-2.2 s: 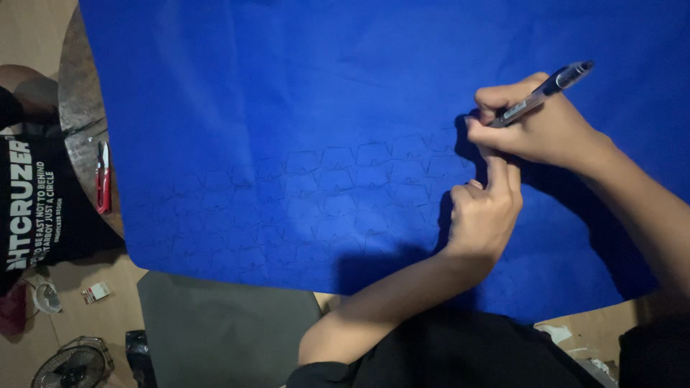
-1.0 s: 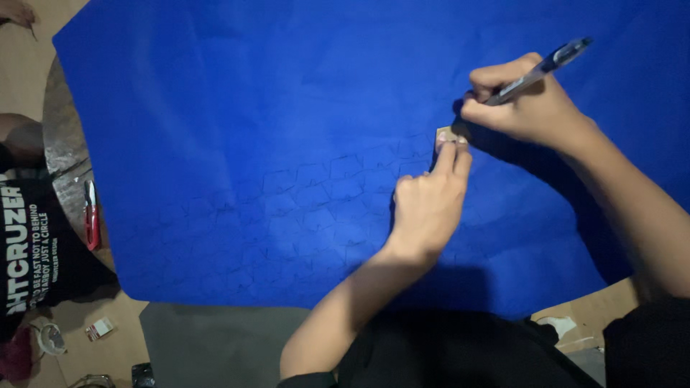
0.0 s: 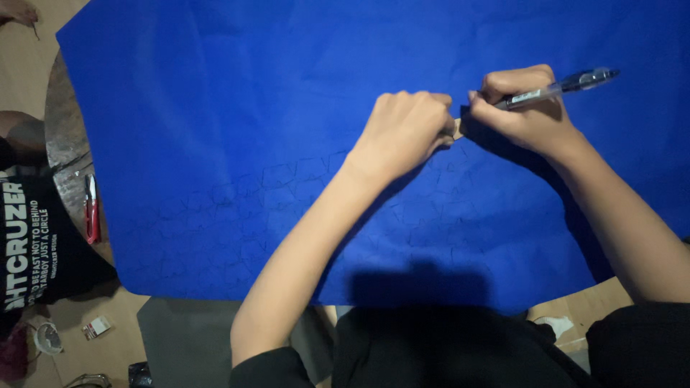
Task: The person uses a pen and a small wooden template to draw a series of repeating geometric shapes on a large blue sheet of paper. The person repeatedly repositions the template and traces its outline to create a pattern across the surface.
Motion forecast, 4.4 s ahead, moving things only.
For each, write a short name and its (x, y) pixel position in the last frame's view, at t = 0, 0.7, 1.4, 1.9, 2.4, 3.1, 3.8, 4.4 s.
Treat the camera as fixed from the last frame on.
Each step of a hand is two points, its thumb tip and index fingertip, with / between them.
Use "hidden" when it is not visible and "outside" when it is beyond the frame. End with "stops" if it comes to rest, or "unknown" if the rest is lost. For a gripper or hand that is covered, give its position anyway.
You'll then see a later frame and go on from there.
clear and black ballpoint pen: (542, 94) (531, 122) (535, 125) (522, 138) (512, 147) (520, 142) (515, 145) (499, 144)
small notched wooden template: (454, 131) (447, 132) (447, 131) (444, 134) (442, 137) (445, 134) (444, 134) (437, 139)
right hand: (468, 95)/(501, 115) (458, 126)/(494, 138) (465, 117)/(500, 139) (448, 135)/(472, 148) (442, 148)/(467, 154) (450, 130)/(486, 148) (449, 126)/(484, 148) (429, 145)/(453, 155)

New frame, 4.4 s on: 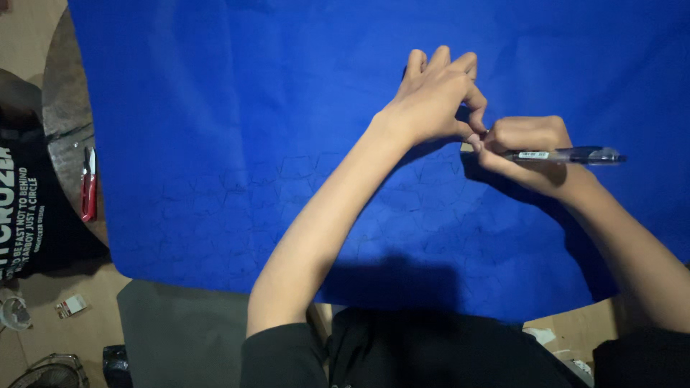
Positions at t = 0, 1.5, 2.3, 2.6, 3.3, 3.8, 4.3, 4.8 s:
clear and black ballpoint pen: (550, 155) (560, 139) (602, 150) (596, 139) (592, 142) (595, 139) (593, 132) (596, 131)
small notched wooden template: (470, 144) (468, 123) (479, 128) (464, 111) stops
left hand: (475, 142)/(470, 133) (429, 131)/(460, 114) (460, 210)/(469, 140) (460, 211)/(432, 114) (466, 205)/(487, 157) (466, 193)/(479, 170) (466, 193)/(490, 169) (461, 195)/(488, 170)
right hand: (471, 149)/(495, 163) (481, 152)/(493, 117) (512, 123)/(520, 124) (509, 123)/(549, 150) (518, 120)/(553, 151) (528, 117)/(567, 146) (526, 108)/(559, 141) (529, 107)/(567, 138)

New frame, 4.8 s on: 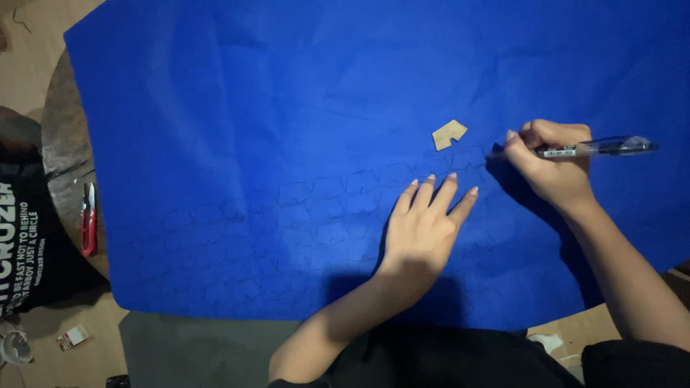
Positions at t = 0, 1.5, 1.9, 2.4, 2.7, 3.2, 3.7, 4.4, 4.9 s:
clear and black ballpoint pen: (571, 151) (496, 157) (461, 172) (431, 178) (440, 184) (472, 198) (385, 236) (300, 255) (305, 234)
small notched wooden template: (450, 134) (442, 143) (409, 164) (377, 169) (388, 168) (415, 185) (331, 227) (240, 272) (235, 247)
large blue sheet: (390, 160) (390, 160) (398, 159) (402, 165) (395, 168) (394, 175) (399, 171) (389, 181) (401, 166)
left hand: (452, 215)/(476, 189) (497, 257)/(479, 206) (422, 236)/(388, 198) (409, 234)/(358, 192) (366, 258)/(300, 221) (290, 304)/(243, 220) (342, 293)/(267, 212) (315, 317)/(243, 228) (340, 310)/(347, 305)
right hand: (509, 130)/(545, 158) (446, 159)/(447, 140) (410, 181)/(414, 159) (378, 184)/(389, 162) (389, 186)/(402, 163) (426, 199)/(430, 189) (346, 237)/(350, 220) (264, 270)/(260, 257) (272, 248)/(266, 236)

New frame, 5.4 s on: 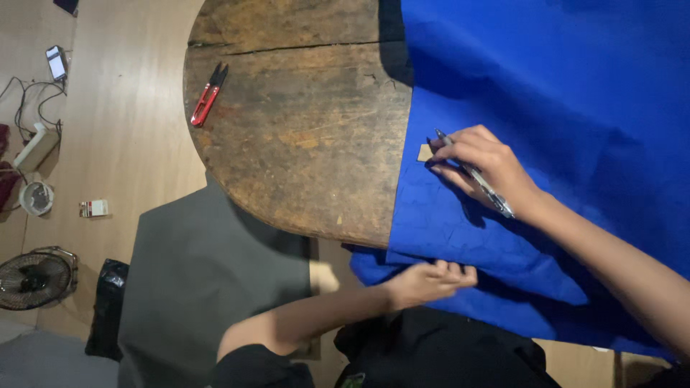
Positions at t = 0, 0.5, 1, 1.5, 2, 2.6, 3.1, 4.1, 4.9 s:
clear and black ballpoint pen: (475, 176) (478, 177) (477, 181) (463, 225) (476, 216) (540, 184) (467, 194) (504, 93) (439, 200)
small notched wooden template: (428, 153) (434, 155) (436, 157) (416, 217) (415, 228) (415, 228) (415, 228) (415, 228) (394, 179)
large blue sheet: (555, 164) (560, 164) (556, 181) (518, 232) (511, 233) (526, 217) (535, 198) (524, 173) (475, 174)
left hand: (451, 275)/(471, 272) (438, 270)/(444, 268) (443, 292)/(442, 289) (463, 316)/(439, 316) (385, 291)/(427, 193) (461, 148)/(459, 110) (466, 98)/(474, 68) unknown
right hand: (432, 168)/(434, 162) (439, 167)/(438, 163) (442, 166)/(439, 160) (432, 220)/(427, 211) (438, 222)/(438, 202) (505, 184)/(518, 156) (434, 199)/(435, 176) (472, 93)/(491, 67) (405, 203)/(411, 182)

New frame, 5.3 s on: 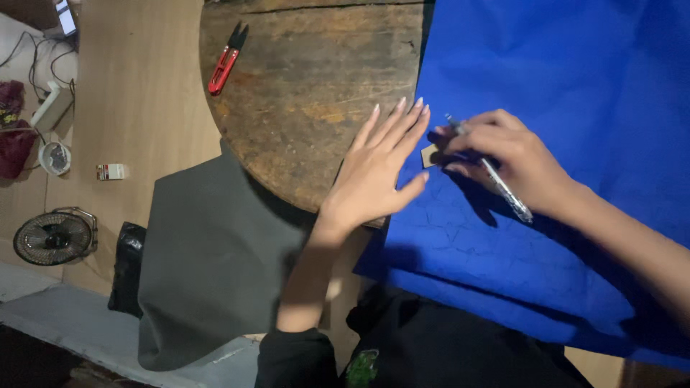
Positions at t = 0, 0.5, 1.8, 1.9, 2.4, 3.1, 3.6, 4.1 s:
clear and black ballpoint pen: (489, 169) (473, 175) (469, 183) (469, 182) (530, 157) (465, 182) (493, 175) (449, 178)
small notched wooden template: (433, 156) (421, 155) (413, 158) (412, 157) (412, 154) (394, 154) (397, 159) (391, 161)
left hand: (431, 176)/(429, 113) (423, 192)/(426, 152) (417, 155)/(415, 128) (417, 156)/(415, 128) (419, 149)/(419, 150) (414, 156)/(412, 152) (415, 157)/(413, 152) (404, 150)/(412, 149)
right hand: (449, 166)/(447, 149) (437, 167)/(436, 153) (435, 163)/(432, 157) (433, 162)/(430, 158) (505, 117)/(492, 106) (427, 163)/(424, 153) (441, 156)/(450, 147) (398, 170)/(416, 181)

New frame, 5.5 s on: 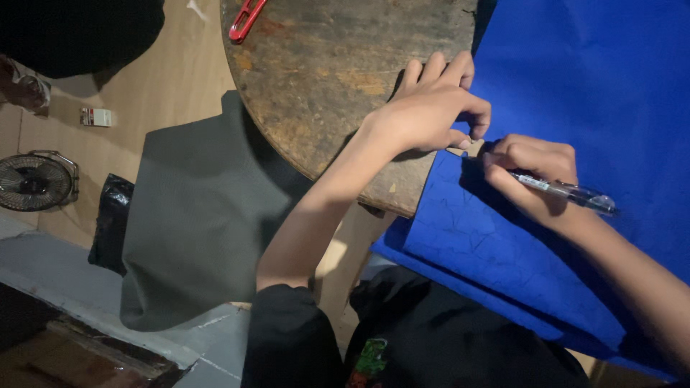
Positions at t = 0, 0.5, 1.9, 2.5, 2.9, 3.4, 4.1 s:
clear and black ballpoint pen: (542, 185) (536, 187) (548, 188) (557, 183) (578, 180) (607, 160) (599, 159)
small notched wooden template: (466, 148) (466, 147) (472, 148) (478, 143) (486, 140) (500, 137) (505, 139)
left hand: (468, 143)/(471, 138) (468, 143)/(471, 139) (461, 134)/(472, 137) (469, 142)/(470, 149) (481, 134)/(485, 149) (489, 154)/(509, 145) (503, 158)/(510, 152)
right hand: (485, 160)/(502, 178) (483, 161)/(493, 176) (493, 161)/(502, 179) (494, 162)/(505, 178) (512, 155)/(526, 175) (541, 133)/(570, 161) (541, 135)/(574, 159)

